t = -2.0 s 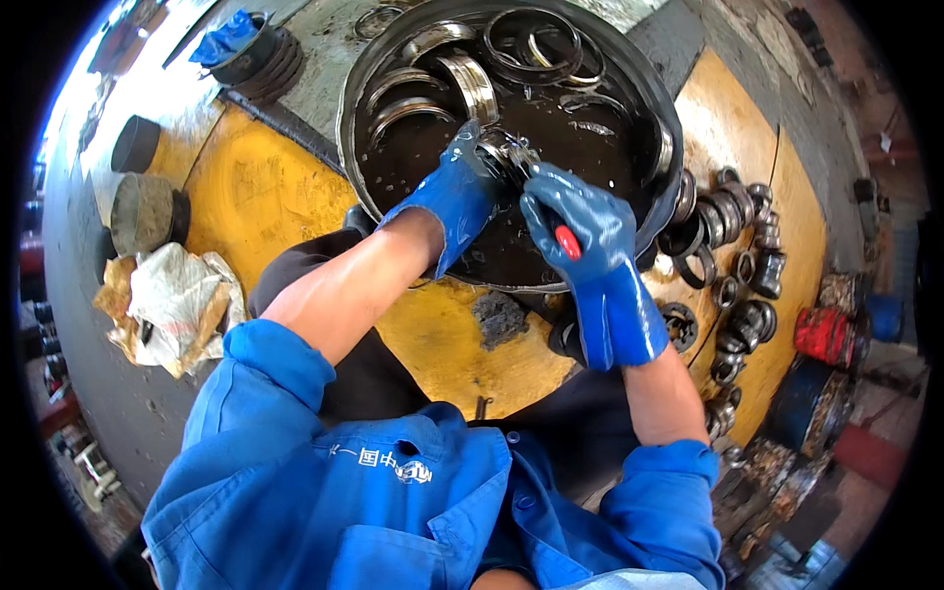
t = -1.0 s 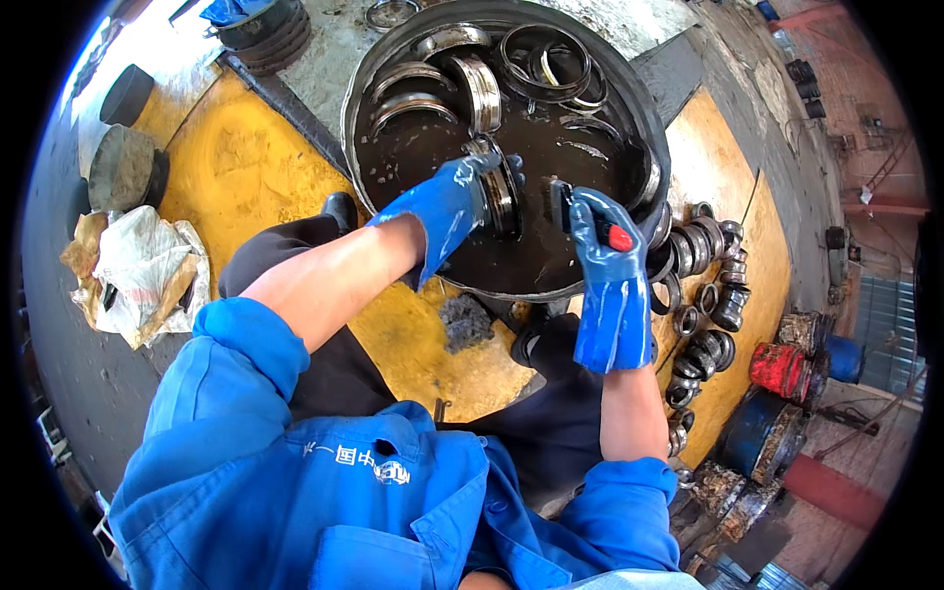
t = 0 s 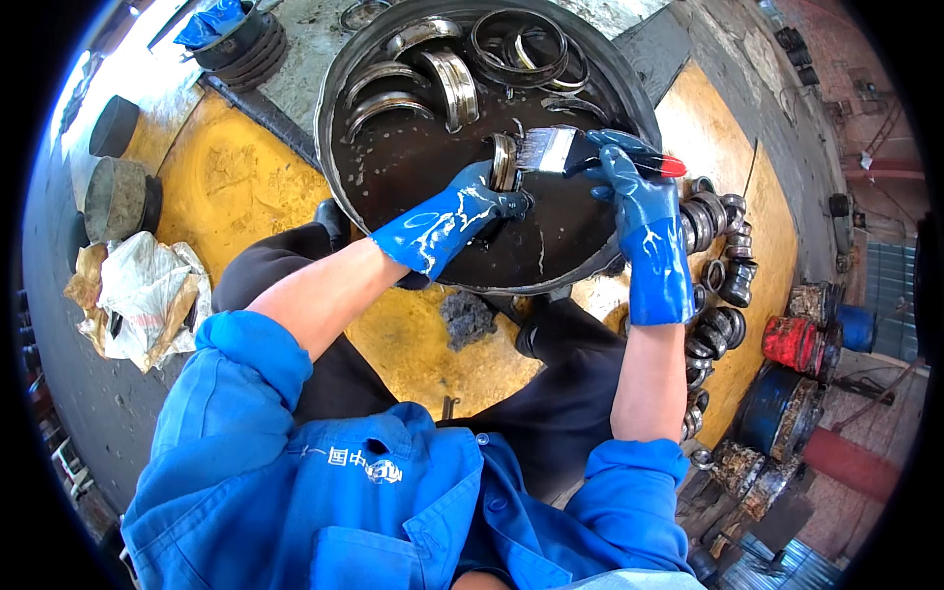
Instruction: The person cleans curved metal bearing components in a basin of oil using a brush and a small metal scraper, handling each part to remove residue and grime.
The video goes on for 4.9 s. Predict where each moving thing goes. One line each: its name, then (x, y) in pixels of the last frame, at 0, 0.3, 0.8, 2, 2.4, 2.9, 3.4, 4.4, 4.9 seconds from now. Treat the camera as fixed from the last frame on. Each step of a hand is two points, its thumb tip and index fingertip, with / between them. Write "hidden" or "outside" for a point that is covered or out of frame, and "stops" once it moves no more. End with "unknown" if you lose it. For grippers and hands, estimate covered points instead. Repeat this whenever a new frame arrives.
grooved metal bearing ring: (503, 171) (507, 168) (521, 189) (512, 190) (513, 191) (485, 186) (506, 189) (485, 171) (489, 178)
paintbrush with red-tipped handle: (590, 156) (578, 180) (567, 166) (561, 171) (562, 173) (567, 155) (566, 175) (501, 260) (564, 168)
left hand: (530, 205)/(525, 187) (513, 217)/(507, 193) (516, 235)/(511, 207) (510, 232)/(517, 206) (514, 233)/(516, 206) (472, 187)/(476, 169) (490, 200)/(499, 185) (494, 158)/(510, 152) (481, 131)/(511, 138)
right hand: (604, 155)/(603, 146) (577, 170)/(577, 159) (565, 155)/(569, 145) (553, 158)/(557, 153) (551, 161)/(557, 158) (562, 147)/(566, 140) (553, 165)/(559, 158) (498, 273)/(492, 255) (559, 177)/(558, 162)

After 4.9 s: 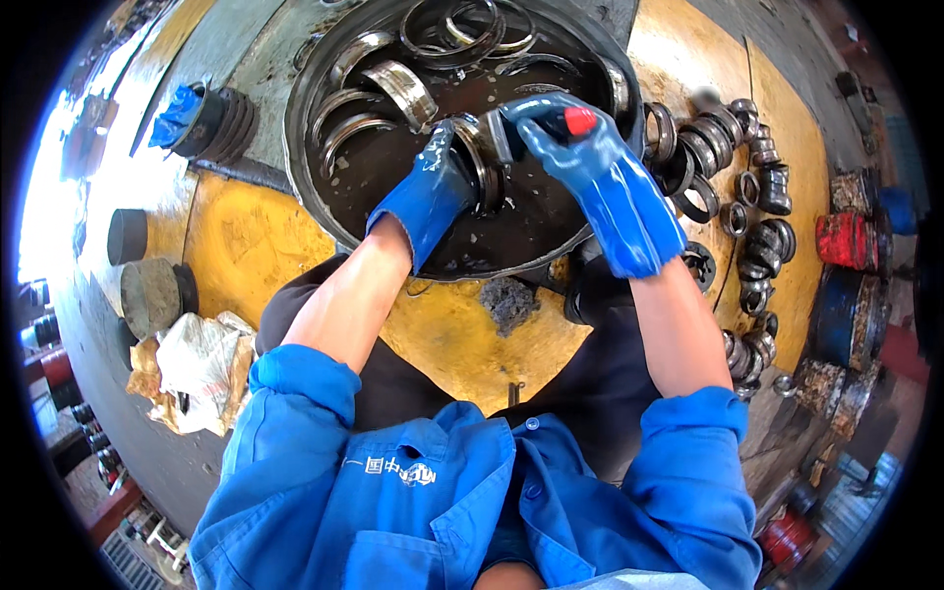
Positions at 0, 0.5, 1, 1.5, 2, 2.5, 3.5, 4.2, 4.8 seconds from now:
grooved metal bearing ring: (478, 162) (480, 155) (483, 163) (480, 155) (470, 154) (465, 157) (459, 169) (409, 184) (480, 161)
paintbrush with red-tipped handle: (531, 130) (536, 188) (498, 231) (518, 193) (523, 137) (553, 193) (545, 161) (553, 144) (574, 132)
left hand: (453, 121)/(485, 117) (466, 115)/(501, 118) (473, 124)/(505, 131) (451, 137)/(484, 142) (430, 128)/(466, 124) (432, 124)/(467, 117) (443, 142)/(432, 125) (404, 220)/(419, 198) (457, 182)/(455, 192)
right hand: (529, 140)/(522, 126) (527, 195)/(516, 185) (509, 248)/(491, 239) (521, 213)/(505, 200) (518, 134)/(512, 120) (550, 196)/(545, 184) (540, 164)/(538, 156) (548, 136)/(553, 132) (581, 120)/(580, 129)

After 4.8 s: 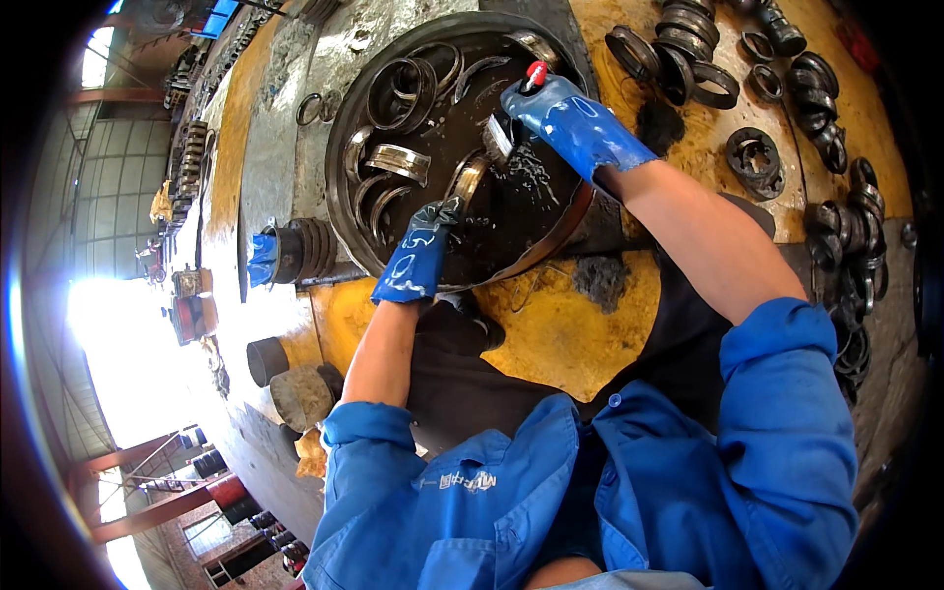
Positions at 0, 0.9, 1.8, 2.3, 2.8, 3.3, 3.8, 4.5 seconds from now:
grooved metal bearing ring: (469, 180) (448, 182) (434, 178) (433, 181) (451, 179) (458, 167) (446, 183) (457, 171)
paintbrush with red-tipped handle: (512, 112) (464, 149) (485, 125) (460, 134) (491, 124) (505, 122) (478, 133) (457, 150)
left hand: (459, 206)/(468, 213) (464, 206)/(459, 197) (446, 206)/(436, 196) (453, 198)/(440, 189) (465, 197)/(449, 181) (466, 185)/(443, 166) (449, 197)/(430, 180) (461, 183)/(445, 167)
right hand: (503, 101)/(519, 106) (454, 148)/(472, 160) (490, 106)/(484, 117) (464, 124)/(478, 130) (490, 98)/(496, 111) (503, 108)/(512, 119) (474, 112)/(477, 119) (458, 155)/(446, 150)

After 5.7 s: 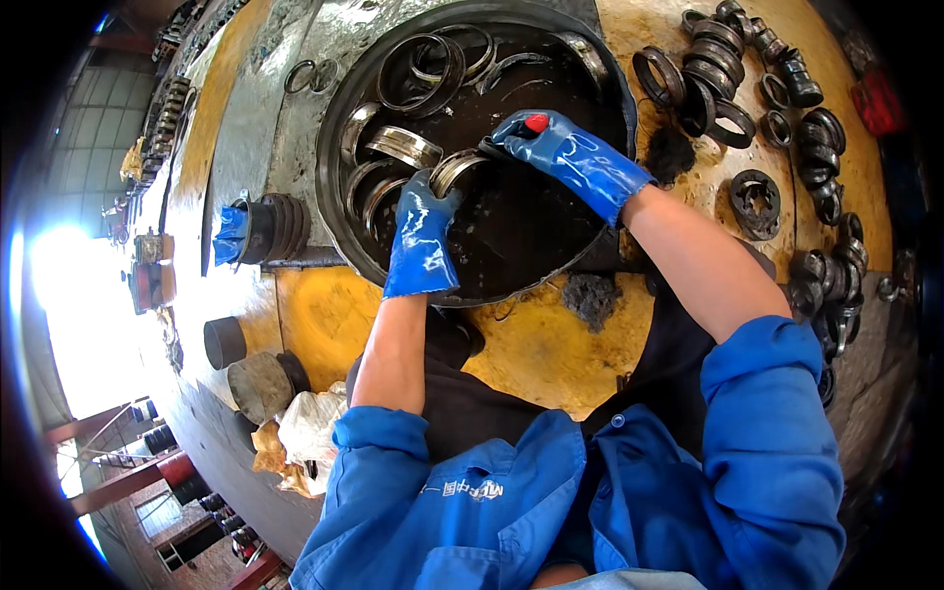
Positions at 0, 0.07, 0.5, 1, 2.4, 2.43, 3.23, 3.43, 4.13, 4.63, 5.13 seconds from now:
grooved metal bearing ring: (457, 168) (459, 168) (456, 169) (443, 175) (444, 177) (444, 174) (456, 151) (465, 153) (482, 171) (472, 181) (483, 169)
paintbrush with red-tipped handle: (509, 139) (506, 139) (487, 147) (505, 141) (522, 128) (527, 133) (502, 169) (508, 175) (506, 202) (508, 200) (518, 184)
left hand: (456, 191)/(435, 174) (455, 190)/(435, 173) (454, 185)/(438, 168) (444, 203)/(432, 183) (428, 191)/(416, 166) (428, 190)/(416, 165) (448, 173)/(425, 152) (458, 175)/(435, 154) (472, 191)/(459, 173) (472, 215)/(443, 193) (481, 187)/(463, 166)
right hand: (504, 144)/(496, 141) (506, 146)/(496, 142) (489, 160)/(474, 153) (507, 147)/(493, 138) (521, 140)/(505, 129) (523, 143)/(508, 133) (498, 164)/(503, 160) (510, 175)/(518, 181) (513, 205)/(491, 192) (508, 194)/(496, 183) (507, 194)/(520, 197)

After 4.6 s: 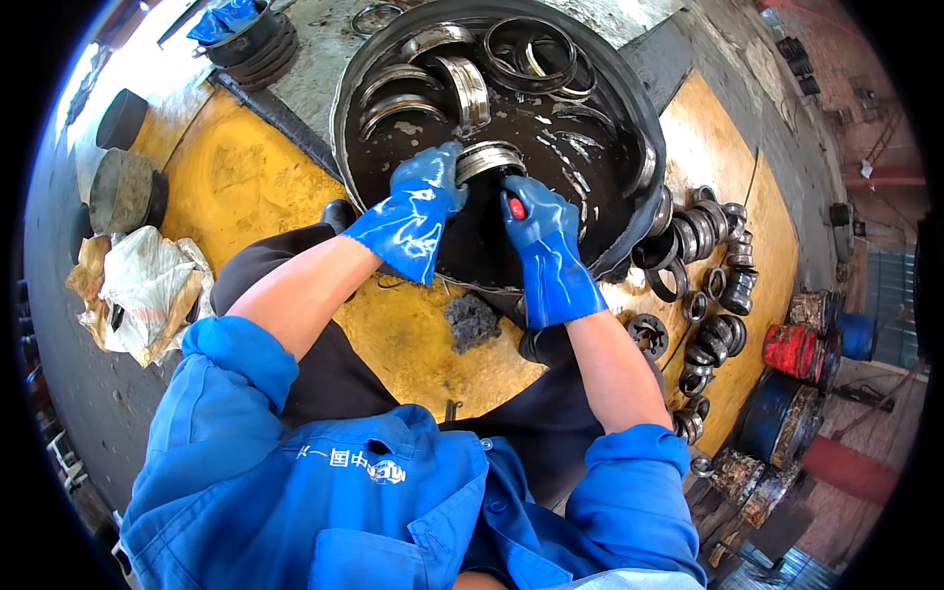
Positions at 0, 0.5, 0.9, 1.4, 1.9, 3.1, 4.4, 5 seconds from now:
grooved metal bearing ring: (488, 164) (505, 164) (480, 152) (496, 163) (489, 158) (499, 156) (480, 151) (471, 149)
paintbrush with red-tipped handle: (504, 204) (514, 196) (493, 195) (513, 187) (504, 199) (502, 197) (539, 180) (499, 177)
left hand: (464, 189)/(455, 151) (492, 175)/(490, 146) (455, 181)/(444, 147) (483, 188)/(479, 149) (466, 184)/(453, 158) (489, 169)/(482, 131) (451, 181)/(445, 146) (454, 186)/(448, 150)
right hand: (510, 200)/(508, 183) (500, 197)/(502, 207) (498, 204)/(498, 190) (504, 192)/(509, 186) (484, 197)/(492, 201) (485, 199)/(490, 191) (532, 177)/(529, 170) (502, 180)/(488, 162)

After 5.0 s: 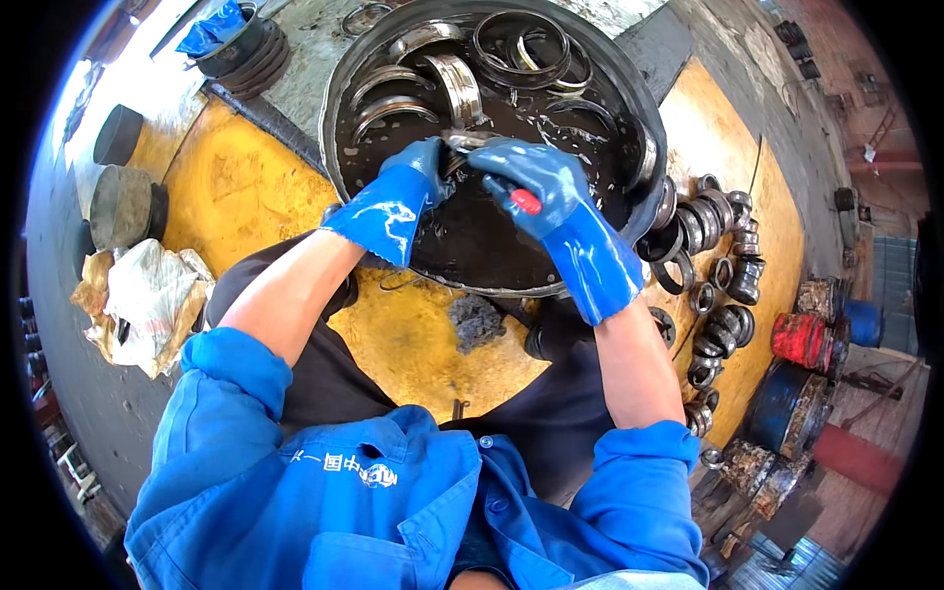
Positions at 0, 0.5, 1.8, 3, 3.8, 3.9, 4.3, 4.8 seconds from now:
grooved metal bearing ring: (466, 147) (476, 149) (478, 155) (429, 139) (468, 159) (470, 161) (474, 160) (492, 166)
paintbrush with red-tipped handle: (494, 177) (548, 157) (546, 51) (534, 46) stops
small metal scraper: hidden hidden hidden (586, 223) hidden hidden hidden (696, 214)
left hand: (451, 187)/(443, 150) (450, 181)/(443, 144) (447, 185)/(442, 157) (402, 173)/(388, 132) (437, 180)/(430, 146) (437, 181)/(430, 147) (439, 182)/(430, 148) (473, 194)/(460, 162)
right hand: (497, 181)/(481, 164) (547, 163)/(544, 148) (580, 43)/(572, 39) (576, 234)/(577, 229) (564, 235)/(564, 238) (567, 239)/(567, 243) (601, 221)/(592, 221) (736, 210)/(729, 201)

